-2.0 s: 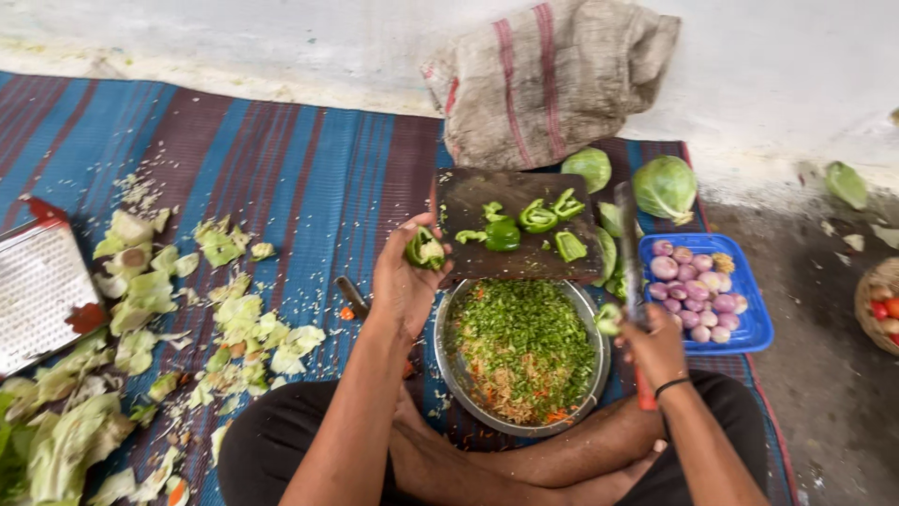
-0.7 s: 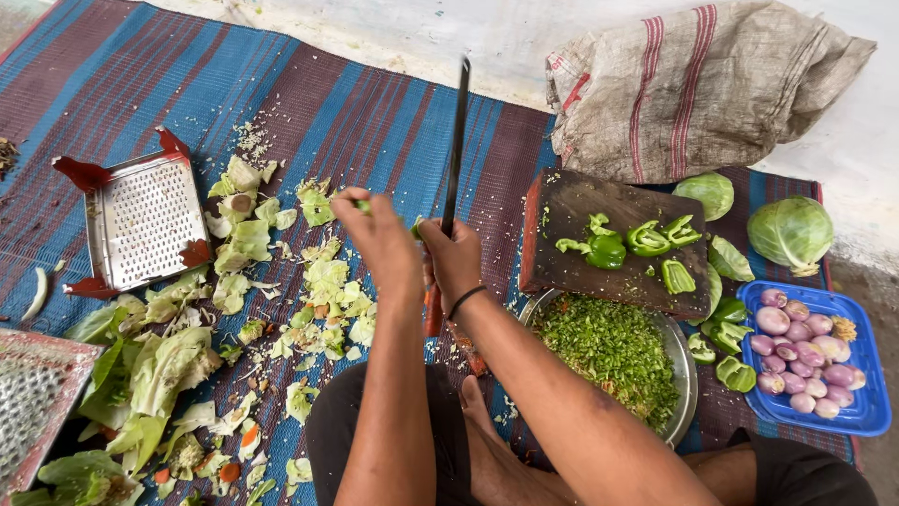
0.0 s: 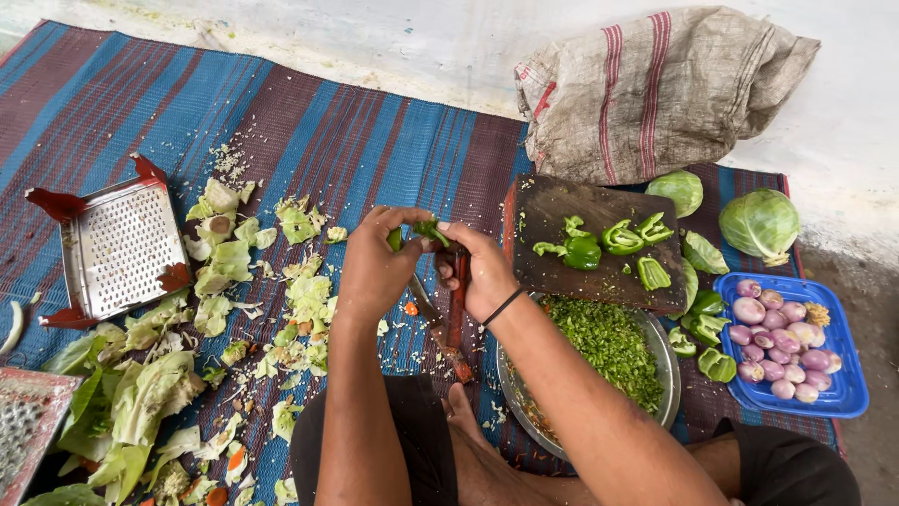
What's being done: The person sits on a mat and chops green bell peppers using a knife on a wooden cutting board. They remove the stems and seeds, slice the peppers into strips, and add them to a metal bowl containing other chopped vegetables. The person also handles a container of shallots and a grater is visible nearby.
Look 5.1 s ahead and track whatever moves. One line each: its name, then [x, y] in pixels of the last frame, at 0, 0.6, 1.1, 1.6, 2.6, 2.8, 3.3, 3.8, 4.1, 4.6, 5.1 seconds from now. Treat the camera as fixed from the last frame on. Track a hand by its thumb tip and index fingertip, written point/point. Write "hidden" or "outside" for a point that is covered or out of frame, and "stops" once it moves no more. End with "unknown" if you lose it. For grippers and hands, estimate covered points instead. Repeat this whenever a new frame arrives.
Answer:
long knife with red handle: [461, 267] [456, 195] [439, 203] [433, 236] [383, 295] [478, 302] [775, 389] [739, 378] [740, 389] [729, 383] [714, 385]
hollow green pepper piece: [398, 236] [390, 239] [386, 255] [372, 259] [336, 270] [363, 238] hidden hidden hidden hidden hidden
small green pepper piece: [431, 231] [425, 225] [419, 246] [404, 258] hidden hidden hidden hidden hidden hidden hidden
green pepper wedge: [653, 228] [653, 228] [653, 228] [653, 228] [653, 228] [653, 228] [653, 228] [653, 228] [653, 228] [654, 229] [598, 173]
left hand: [417, 240]/[422, 216] [418, 239]/[410, 228] [402, 261]/[396, 255] [402, 257]/[401, 255] [376, 231]/[387, 235] [386, 229]/[378, 224] [371, 263]/[375, 255] [355, 245]/[339, 255] [632, 324]/[641, 314] [613, 248]/[614, 211] [539, 191]/[539, 187]
right hand: [447, 226]/[436, 235] [432, 230]/[432, 227] [413, 250]/[416, 252] [415, 250]/[410, 260] [400, 368]/[409, 306] [470, 352]/[472, 323] [752, 363]/[756, 351] [727, 344]/[723, 340] [737, 350]/[733, 348] [725, 347]/[721, 349] [716, 345]/[719, 345]

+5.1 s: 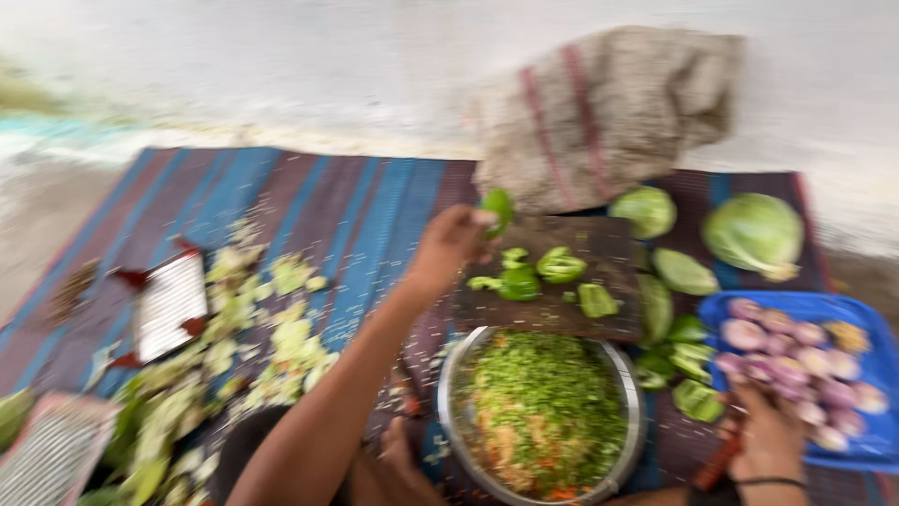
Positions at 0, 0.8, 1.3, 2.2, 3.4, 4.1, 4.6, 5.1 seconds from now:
long knife with red handle: [737, 429] [741, 364] [730, 371] [717, 358] [708, 359] [710, 360] [697, 356] [645, 353]
green pepper wedge: [496, 211] [373, 279] [625, 285] hidden hidden hidden hidden hidden
green bell pepper half: [560, 264] [560, 264] [560, 264] [560, 264] [560, 264] [575, 260] [577, 287] [583, 280]
left hand: [469, 231]/[477, 226] [382, 288]/[382, 288] [604, 303]/[609, 286] [591, 320]/[594, 304] [585, 323]/[600, 300] [559, 286]/[563, 266] [574, 285]/[567, 264] [565, 292]/[570, 267]
right hand: [735, 379]/[742, 379] [711, 382]/[716, 368] [705, 382]/[707, 368] [686, 385]/[700, 354] [681, 383]/[691, 355] [681, 386]/[689, 360] [672, 385]/[677, 362] [641, 409]/[652, 363]

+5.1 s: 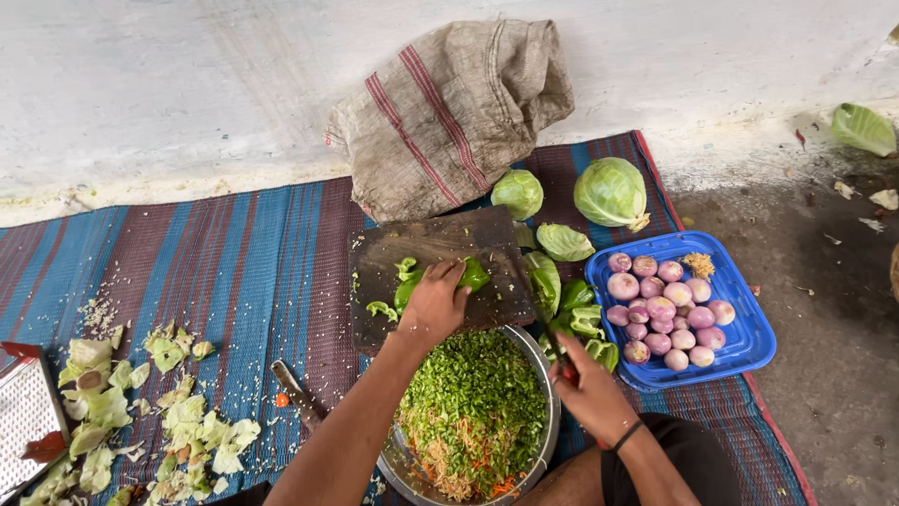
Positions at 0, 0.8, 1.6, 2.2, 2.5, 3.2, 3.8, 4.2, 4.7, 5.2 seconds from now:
long knife with red handle: [545, 326] [515, 316] [514, 324] [510, 314] [500, 291] [500, 293] [504, 297] [498, 278] [500, 303] [490, 282]
green bell pepper half: [472, 274] [484, 287] stops
left hand: [463, 287]/[462, 262] [475, 278]/[482, 271] [483, 276]/[486, 274] [479, 279]/[483, 273] [481, 278]/[485, 272] [475, 284]/[480, 274] [482, 297]/[483, 270] stops
right hand: [553, 378]/[553, 333] [528, 373]/[549, 372] [522, 371]/[541, 372] [519, 364]/[540, 362] [511, 345]/[530, 347] [510, 339]/[531, 338] [513, 345]/[537, 336] [509, 344]/[532, 339] [505, 352]/[527, 337] [503, 342]/[524, 337]

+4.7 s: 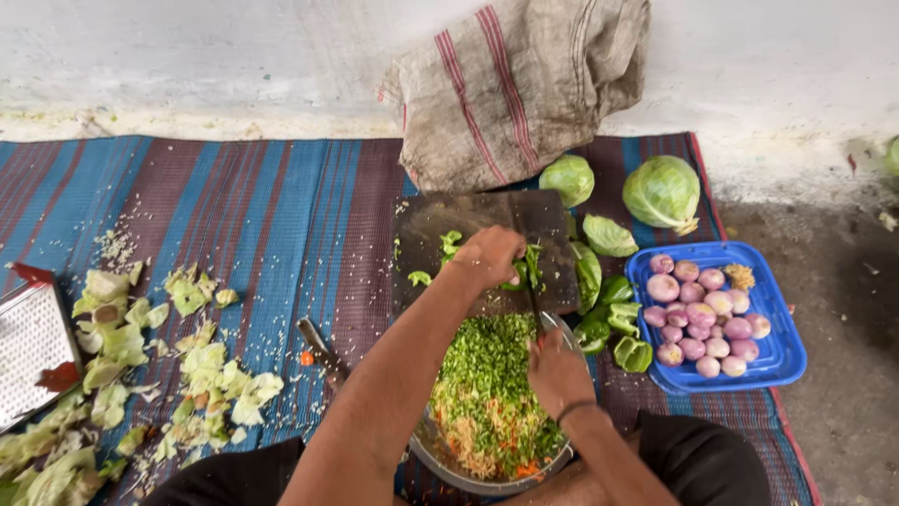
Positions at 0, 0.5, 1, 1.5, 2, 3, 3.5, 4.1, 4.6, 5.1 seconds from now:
long knife with red handle: [531, 288] [524, 265] [519, 247] [540, 292] [539, 269] [537, 266] [534, 283] [526, 273] [521, 263] [520, 265]
right hand: [531, 337]/[554, 325] [531, 327]/[551, 325] [524, 304]/[544, 303] [542, 341]/[567, 339] [542, 326]/[569, 329] [542, 328]/[566, 326] [538, 337]/[562, 334] [532, 330]/[550, 330] [528, 310]/[544, 308] [533, 324]/[549, 321]

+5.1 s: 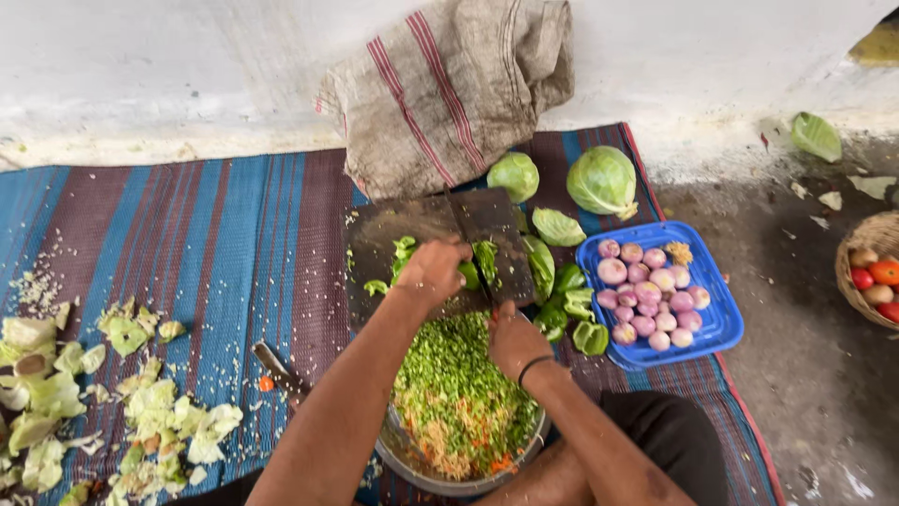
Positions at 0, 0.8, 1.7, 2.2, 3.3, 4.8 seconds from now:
long knife with red handle: [475, 264] [480, 277] [475, 277] [480, 291] [467, 272] [474, 275]
left hand: [458, 282]/[468, 258] [457, 277]/[464, 258] [458, 279]/[461, 260] [458, 279]/[458, 260] [451, 279]/[454, 262] [448, 287]/[459, 275]
right hand: [493, 321]/[508, 316] [497, 340]/[516, 333] [492, 342]/[510, 334] [491, 348]/[509, 342] [478, 323]/[495, 319] [484, 331]/[505, 329]

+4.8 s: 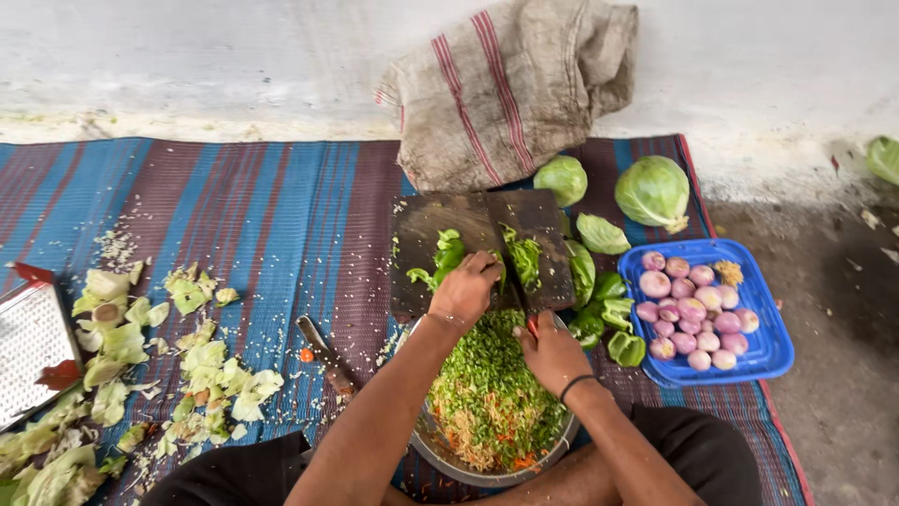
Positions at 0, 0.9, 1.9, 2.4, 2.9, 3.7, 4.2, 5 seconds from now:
long knife with red handle: [514, 274] [506, 279] [509, 279] [516, 287] [513, 270] [506, 291] [502, 286] [495, 275]
left hand: [487, 283]/[499, 272] [491, 276]/[496, 263] [489, 273]/[494, 260] [491, 275]/[492, 263] [489, 278]/[495, 271] [480, 273]/[490, 275] [483, 278]/[488, 279] [436, 231]/[449, 214]
right hand: [519, 330]/[540, 331] [524, 342]/[540, 336] [523, 337]/[541, 335] [526, 346]/[543, 349] [529, 328]/[546, 326] [526, 358]/[545, 333] [524, 356]/[541, 337] [516, 348]/[534, 336]

